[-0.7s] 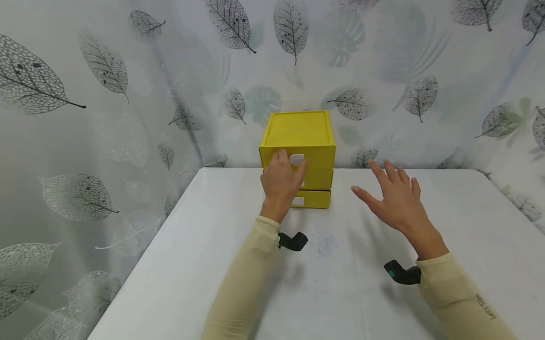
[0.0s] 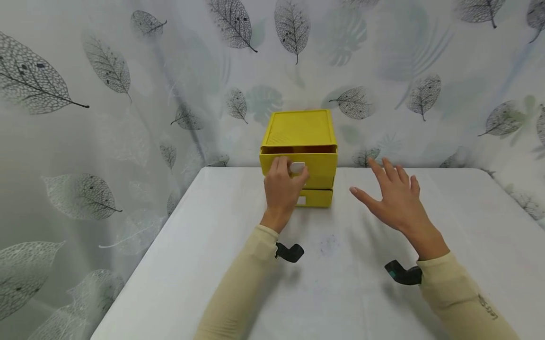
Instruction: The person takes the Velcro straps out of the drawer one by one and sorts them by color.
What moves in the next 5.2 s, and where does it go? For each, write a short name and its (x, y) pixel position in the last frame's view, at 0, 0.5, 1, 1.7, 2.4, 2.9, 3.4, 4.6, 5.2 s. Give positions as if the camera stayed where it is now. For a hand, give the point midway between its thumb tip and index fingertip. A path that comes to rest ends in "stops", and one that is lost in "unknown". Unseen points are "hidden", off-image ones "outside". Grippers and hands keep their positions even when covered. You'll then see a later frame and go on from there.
yellow plastic drawer with white handle: (300, 161) (298, 169) (298, 178) (297, 185) stops
red Velcro strap roll: hidden (318, 163) (318, 163) (318, 163) (318, 163) (317, 184) (317, 184) (314, 171) (321, 166)
left hand: (302, 168) (302, 182) (301, 197) (300, 213) (301, 217) stops

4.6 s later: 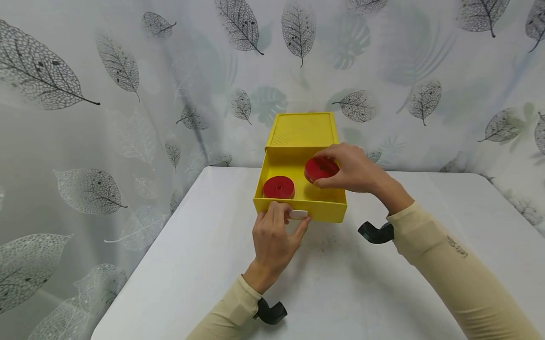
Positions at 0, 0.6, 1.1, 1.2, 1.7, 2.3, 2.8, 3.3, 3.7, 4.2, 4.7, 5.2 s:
red Velcro strap roll: (321, 170) (328, 165) (339, 160) (341, 160) (352, 158) (361, 162) (362, 166) (361, 170) (363, 173) (362, 179) (361, 184) (360, 190)
right hand: (317, 173) (325, 167) (337, 162) (338, 162) (349, 160) (358, 162) (359, 167) (359, 170) (361, 175) (360, 179) (360, 184) (360, 190)

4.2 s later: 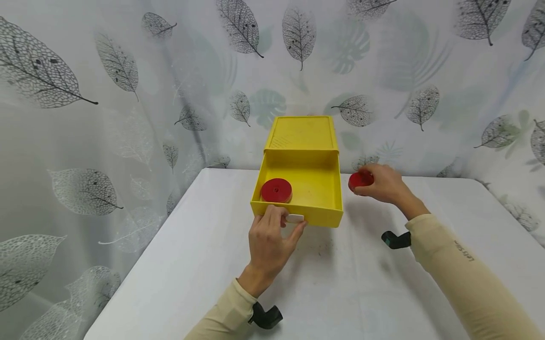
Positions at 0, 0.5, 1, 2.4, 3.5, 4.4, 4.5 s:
red Velcro strap roll: (361, 182) (359, 188) (359, 194) (358, 200) stops
right hand: (359, 183) (358, 188) (358, 193) (358, 202) (343, 154) (313, 168) (310, 171)

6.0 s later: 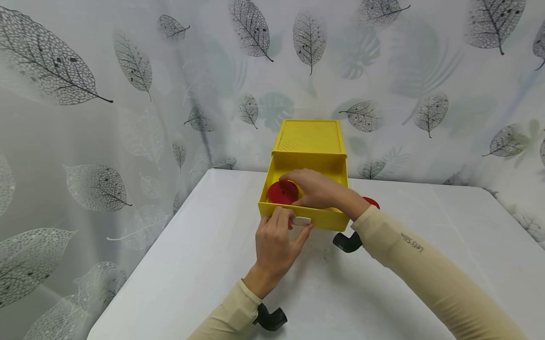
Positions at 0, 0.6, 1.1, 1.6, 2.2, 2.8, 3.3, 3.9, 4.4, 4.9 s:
red Velcro strap roll: (283, 194) (282, 193) (283, 193) (285, 188) (292, 183) (305, 178) (312, 175) (326, 168) (337, 168) (348, 165)
right hand: (287, 196) (284, 197) (284, 196) (287, 190) (293, 185) (305, 180) (312, 177) (325, 170) (337, 168) (347, 166)

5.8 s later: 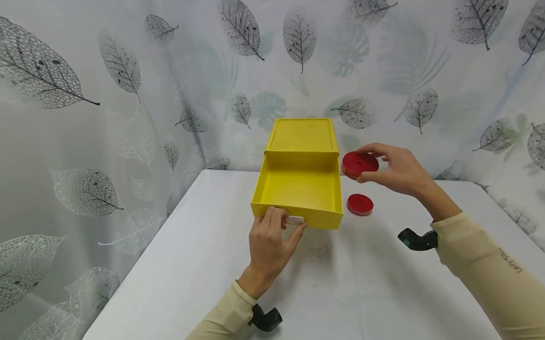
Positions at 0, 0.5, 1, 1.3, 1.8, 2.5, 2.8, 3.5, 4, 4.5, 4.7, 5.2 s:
red Velcro strap roll: (360, 165) (369, 170) (375, 174) (379, 176) (384, 179) (389, 185) (391, 189) (392, 197) (390, 203) (390, 207) stops
right hand: (359, 166) (368, 171) (375, 175) (378, 176) (384, 179) (389, 184) (391, 188) (393, 197) (392, 202) (392, 206) stops

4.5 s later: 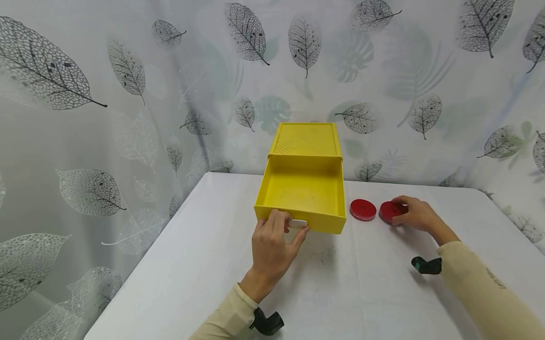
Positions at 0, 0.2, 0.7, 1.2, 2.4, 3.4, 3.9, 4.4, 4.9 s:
yellow plastic drawer with white handle: (301, 195) (301, 196) (301, 195) (301, 195) (303, 189) (304, 185) (304, 181) (304, 177) (305, 171)
left hand: (302, 227) (302, 228) (302, 227) (302, 227) (306, 215) (306, 204) (306, 196) (303, 190) (306, 194)
right hand: (396, 211) (395, 213) (395, 213) (395, 213) (387, 182) (369, 180) (362, 184) (360, 186) (357, 187)

